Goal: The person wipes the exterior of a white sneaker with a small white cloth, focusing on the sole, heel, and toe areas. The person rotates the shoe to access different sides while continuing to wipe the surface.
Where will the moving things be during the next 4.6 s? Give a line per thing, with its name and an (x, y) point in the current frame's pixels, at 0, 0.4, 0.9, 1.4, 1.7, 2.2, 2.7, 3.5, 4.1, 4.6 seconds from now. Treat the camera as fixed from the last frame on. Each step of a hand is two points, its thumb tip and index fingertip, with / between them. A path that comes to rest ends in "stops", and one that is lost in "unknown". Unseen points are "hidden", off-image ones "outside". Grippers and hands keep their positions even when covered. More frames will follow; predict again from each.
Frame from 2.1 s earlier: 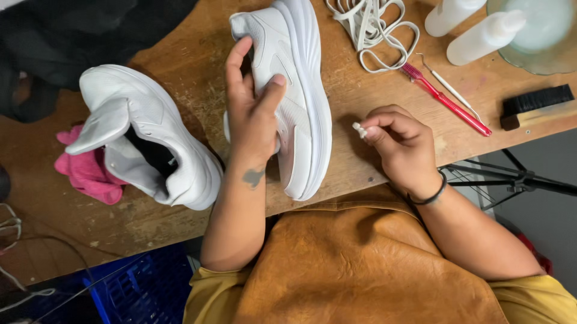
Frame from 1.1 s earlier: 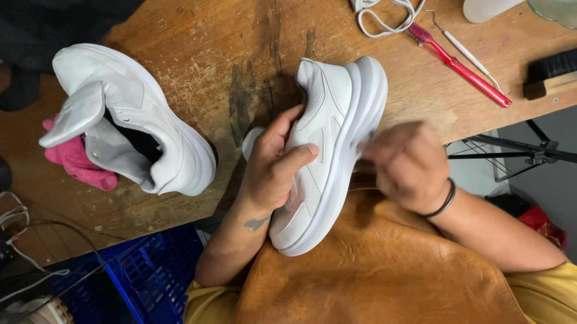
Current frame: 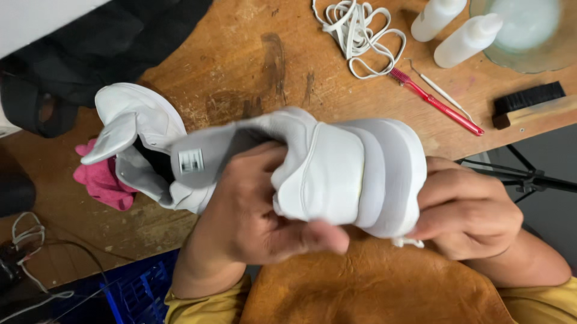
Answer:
white sneaker: (329, 171) (324, 147) (323, 141) (326, 138) (334, 141) (336, 141) (332, 134) (325, 144) (325, 140) (318, 143)
small white cloth: (408, 242) (368, 199) (377, 184) (366, 171) hidden hidden hidden (384, 154) (387, 167) (368, 197)
left hand: (342, 250)/(301, 209) (356, 184)/(315, 175) (357, 183)/(319, 173) (362, 178)/(324, 174) (369, 181)/(331, 180) (366, 179)/(332, 178) (362, 174)/(334, 169) (348, 194)/(321, 184) (348, 175)/(318, 176) (330, 176)/(303, 179)
right hand: (426, 232)/(411, 236) (382, 213)/(370, 211) (405, 193)/(372, 181) (397, 179)/(365, 171) (393, 182)/(377, 177) (394, 199)/(373, 190) (367, 191)/(363, 188) (393, 144)/(378, 156) (411, 176)/(386, 173) (382, 223)/(369, 207)

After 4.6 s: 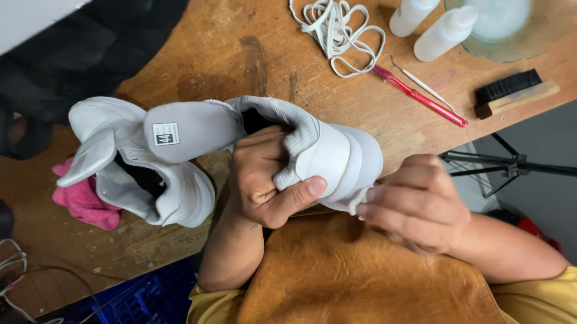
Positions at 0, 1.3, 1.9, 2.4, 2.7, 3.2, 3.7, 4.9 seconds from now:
white sneaker: (307, 151) (289, 151) (305, 138) (276, 139) (289, 153) (254, 162) (253, 144) (285, 147)
small white cloth: (360, 202) (536, 12) outside (535, 3) (495, 29) outside hidden (357, 132)
translucent plastic squeeze bottle: (443, 35) (443, 35) (452, 32) (448, 43) (449, 86) (446, 50) (445, 32) (451, 36)
left hand: (320, 185)/(293, 188) (308, 209)/(280, 189) (319, 185)/(297, 177) (275, 170)/(261, 165) (286, 160)/(267, 157) (223, 150)/(216, 169) (219, 119)/(209, 134) (246, 101)/(230, 142)
right hand: (376, 227)/(362, 212) (557, 4)/(551, 14) (496, 4)/(488, 7) (531, 9)/(552, 12) (495, 43)/(503, 44) (532, 13)/(515, 22) (489, 14)/(484, 15) (375, 141)/(375, 137)

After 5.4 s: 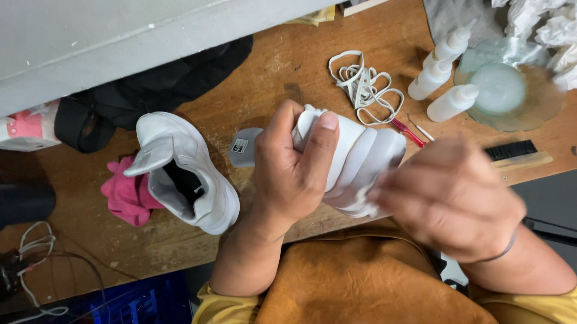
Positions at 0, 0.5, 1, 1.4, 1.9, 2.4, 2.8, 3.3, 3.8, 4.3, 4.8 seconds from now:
white sneaker: (347, 160) (350, 158) (354, 164) (356, 164) (353, 164) (353, 162) (355, 158) (357, 151) (351, 152) (352, 151) (341, 149)
small white cloth: (367, 198) (360, 202) (384, 188) (379, 197) (383, 191) (371, 198) (363, 207) (384, 197) (375, 199) (380, 202) (387, 172)
left hand: (329, 123)/(307, 148) (329, 125)/(307, 151) (334, 128)/(312, 154) (336, 132)/(312, 157) (331, 130)/(312, 153) (336, 133)/(312, 155) (339, 133)/(318, 154) (335, 146)/(316, 157) (332, 152)/(314, 160) (324, 151)/(308, 163) (308, 142)/(291, 155)
right hand: (391, 217)/(372, 200) (393, 252)/(369, 215) (394, 209)/(391, 200) (398, 228)/(385, 207) (415, 216)/(388, 198) (413, 236)/(379, 213) (381, 231)/(363, 225) (405, 227)/(389, 209) (408, 231)/(378, 211) (394, 228)/(386, 212) (402, 197)/(395, 181)

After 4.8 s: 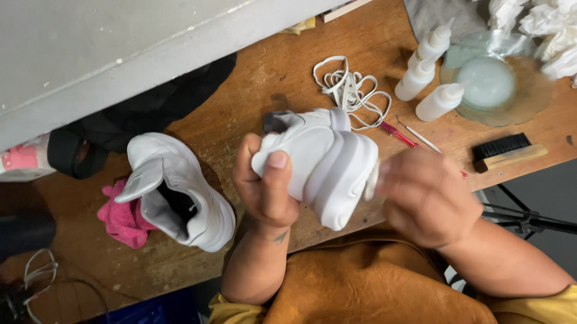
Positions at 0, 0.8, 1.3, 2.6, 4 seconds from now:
white sneaker: (320, 165) (314, 171) (327, 174) (338, 169) (326, 171)
small white cloth: (371, 182) (374, 185) (366, 212) (379, 223) (368, 228)
left hand: (284, 162)/(270, 174) (271, 167)/(266, 179) (292, 185)/(277, 190) (349, 210)/(326, 210) (298, 215)/(281, 214)
right hand: (388, 206)/(380, 190) (401, 196)/(386, 195) (399, 244)/(373, 217) (415, 245)/(383, 232) (385, 249)/(371, 239)

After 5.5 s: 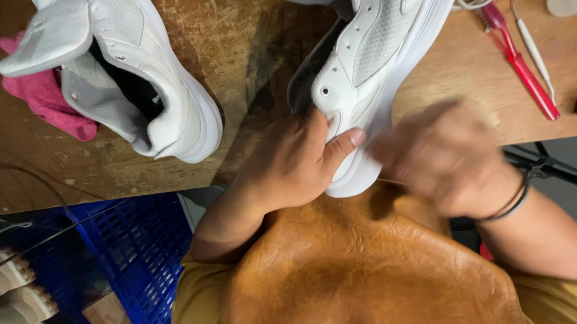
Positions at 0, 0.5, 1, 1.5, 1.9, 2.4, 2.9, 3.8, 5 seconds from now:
white sneaker: (370, 76) (357, 76) (339, 74) (332, 72) (326, 70) (320, 73) (321, 75) (317, 80) (340, 58)
small white cloth: hidden (352, 178) (358, 159) (360, 146) (343, 178) (340, 170) (353, 118) (341, 149) (364, 135)
left hand: (357, 143)/(323, 144) (340, 138)/(317, 121) (325, 132)/(317, 88) (322, 122)/(314, 98) (316, 119)/(307, 92) (310, 121)/(307, 96) (307, 119)/(304, 101) (303, 123)/(308, 88) (328, 82)/(323, 34)
right hand: (383, 173)/(385, 162) (377, 201)/(354, 191) (398, 197)/(365, 171) (381, 172)/(363, 163) (369, 205)/(346, 191) (367, 185)/(342, 177) (374, 117)/(355, 125) (351, 169)/(344, 162) (366, 142)/(369, 136)

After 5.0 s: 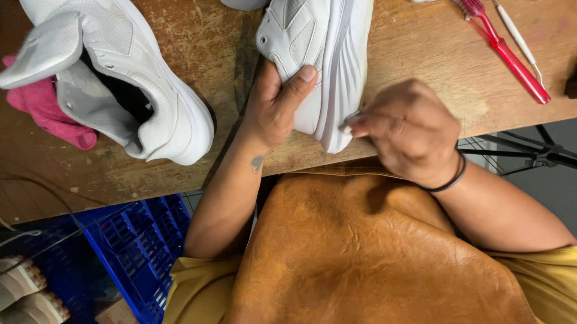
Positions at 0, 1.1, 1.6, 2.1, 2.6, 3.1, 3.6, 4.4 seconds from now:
white sneaker: (320, 54) (314, 46) (316, 34) (343, 33) (342, 50) (340, 48) (339, 49) (340, 35)
small white cloth: (347, 127) (338, 151) (356, 141) (365, 133) (337, 151) (332, 151) (364, 139) (363, 137)
left hand: (309, 78)/(303, 32) (308, 69)/(307, 57) (305, 68)/(292, 60) (376, 93)/(361, 18) (338, 75)/(357, 31) (336, 75)/(358, 32) (336, 72)/(355, 31) (341, 71)/(353, 33)
right hand: (349, 134)/(352, 128) (372, 174)/(342, 157) (364, 150)/(355, 156) (374, 143)/(374, 139) (356, 172)/(340, 160) (350, 168)/(335, 161) (371, 149)/(378, 147) (363, 141)/(369, 152)

